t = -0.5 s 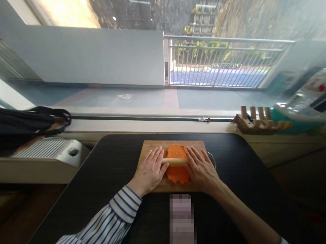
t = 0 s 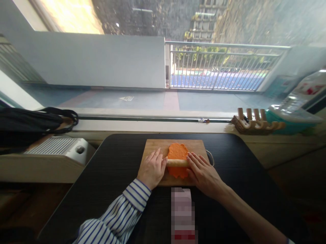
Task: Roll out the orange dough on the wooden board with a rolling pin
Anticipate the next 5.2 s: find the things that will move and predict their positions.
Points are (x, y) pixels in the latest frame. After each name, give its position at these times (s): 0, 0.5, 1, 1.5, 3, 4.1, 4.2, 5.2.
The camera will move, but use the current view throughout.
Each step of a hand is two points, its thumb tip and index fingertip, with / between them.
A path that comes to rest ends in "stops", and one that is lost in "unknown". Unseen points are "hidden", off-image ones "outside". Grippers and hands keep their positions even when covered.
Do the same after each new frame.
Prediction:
wooden rolling pin: (177, 163) (179, 163) (177, 170) (177, 174) (178, 169) (179, 160) (180, 161) (180, 156)
left hand: (166, 159)/(163, 155) (166, 156)/(164, 146) (169, 169)/(167, 156) (172, 179)/(168, 160) (175, 169)/(169, 152) (171, 153)/(168, 146) (170, 154)/(166, 147) (174, 143)/(169, 137)
right hand: (189, 171)/(185, 158) (187, 151)/(185, 145) (189, 166)/(188, 154) (190, 178)/(190, 163) (191, 169)/(190, 156) (194, 151)/(191, 143) (194, 152)/(191, 144) (191, 146)/(189, 141)

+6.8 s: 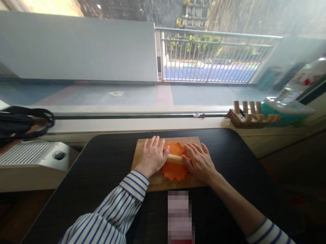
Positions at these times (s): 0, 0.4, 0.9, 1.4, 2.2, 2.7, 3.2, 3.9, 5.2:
wooden rolling pin: (174, 159) (176, 155) (176, 153) (176, 154) (177, 147) (178, 145) (177, 145) (175, 149) (176, 153)
left hand: (168, 148)/(164, 140) (170, 141)/(166, 135) (169, 139)/(167, 136) (170, 145)/(167, 138) (172, 134)/(170, 133) (173, 129)/(170, 131) (172, 131)/(170, 132) (171, 137)/(169, 135) (172, 147)/(167, 139)
right hand: (184, 156)/(183, 146) (186, 148)/(184, 141) (186, 148)/(183, 141) (185, 150)/(182, 143) (187, 139)/(184, 134) (188, 133)/(184, 130) (188, 135)/(184, 131) (181, 147)/(182, 136) (183, 154)/(181, 144)

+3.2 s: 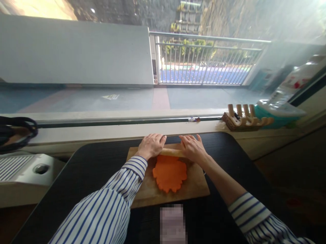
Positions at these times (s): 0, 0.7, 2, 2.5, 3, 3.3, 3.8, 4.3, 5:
wooden rolling pin: (172, 152) (170, 157) (171, 161) (167, 171) (165, 170) (167, 164) (165, 169) (159, 172) (160, 159)
left hand: (166, 138)/(164, 139) (165, 144)/(163, 141) (166, 155)/(161, 146) (163, 173)/(158, 158) (162, 176)/(154, 158) (160, 162)/(154, 150) (157, 177)/(156, 167) (151, 179)/(147, 164) (151, 153)/(146, 146)
right hand: (182, 142)/(179, 137) (176, 155)/(177, 143) (177, 163)/(175, 151) (177, 185)/(175, 165) (175, 179)/(173, 161) (172, 165)/(171, 151) (178, 172)/(172, 163) (169, 173)/(166, 159) (164, 149)/(165, 141)

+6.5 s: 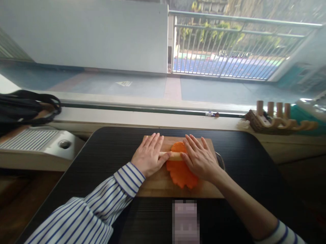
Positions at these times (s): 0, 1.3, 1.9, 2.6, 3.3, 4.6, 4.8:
wooden rolling pin: (173, 156) (174, 147) (178, 151) (180, 144) (181, 147) (178, 158) (177, 161)
left hand: (170, 154)/(162, 137) (158, 150)/(163, 145) (172, 155)/(169, 141) (174, 136)/(170, 129) (175, 140)/(168, 129) (171, 162)/(167, 149) (166, 166)/(166, 156)
right hand: (182, 154)/(183, 141) (187, 137)/(184, 131) (189, 143)/(188, 136) (189, 132)/(188, 130) (188, 136)/(187, 130) (188, 162)/(188, 146) (189, 168)/(186, 155)

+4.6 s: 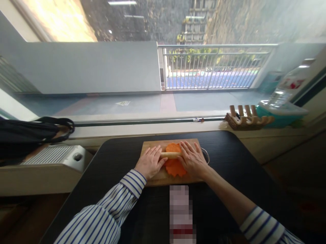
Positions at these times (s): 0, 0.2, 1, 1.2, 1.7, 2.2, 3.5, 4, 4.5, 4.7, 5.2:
wooden rolling pin: (171, 155) (171, 158) (179, 160) (179, 157) (180, 153) (180, 163) (179, 155) (178, 161) (174, 173) stops
left hand: (166, 159)/(163, 150) (162, 162)/(162, 155) (175, 165)/(171, 150) (175, 157)/(170, 146) (175, 147)/(170, 140) (176, 174)/(171, 153) (177, 151)/(171, 143) (174, 164)/(172, 152) (166, 177)/(168, 167) (167, 177)/(168, 163) (170, 184)/(168, 163)
right hand: (179, 156)/(179, 145) (180, 161)/(177, 152) (188, 159)/(185, 150) (187, 153)/(184, 146) (187, 144)/(185, 139) (187, 169)/(186, 154) (186, 150)/(186, 142) (187, 165)/(185, 157) (183, 177)/(182, 171) (183, 176)/(182, 169) (182, 179)/(178, 163)

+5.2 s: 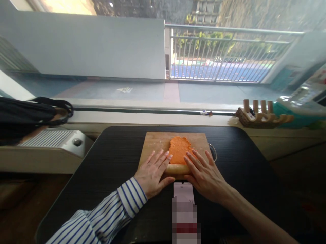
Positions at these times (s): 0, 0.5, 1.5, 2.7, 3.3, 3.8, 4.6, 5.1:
wooden rolling pin: (177, 169) (179, 169) (175, 166) (168, 159) (167, 153) (166, 149) (166, 149) (168, 157)
left hand: (174, 179)/(172, 156) (175, 180)/(171, 156) (170, 170)/(170, 157) (161, 159)/(158, 145) (160, 147)/(155, 137) (158, 137)/(154, 132) (159, 139)/(155, 132) (162, 155)/(159, 142)
right hand: (186, 174)/(183, 157) (185, 176)/(185, 155) (186, 162)/(186, 150) (178, 151)/(178, 142) (176, 141)/(176, 134) (174, 134)/(175, 129) (173, 134)/(174, 129) (176, 149)/(176, 140)

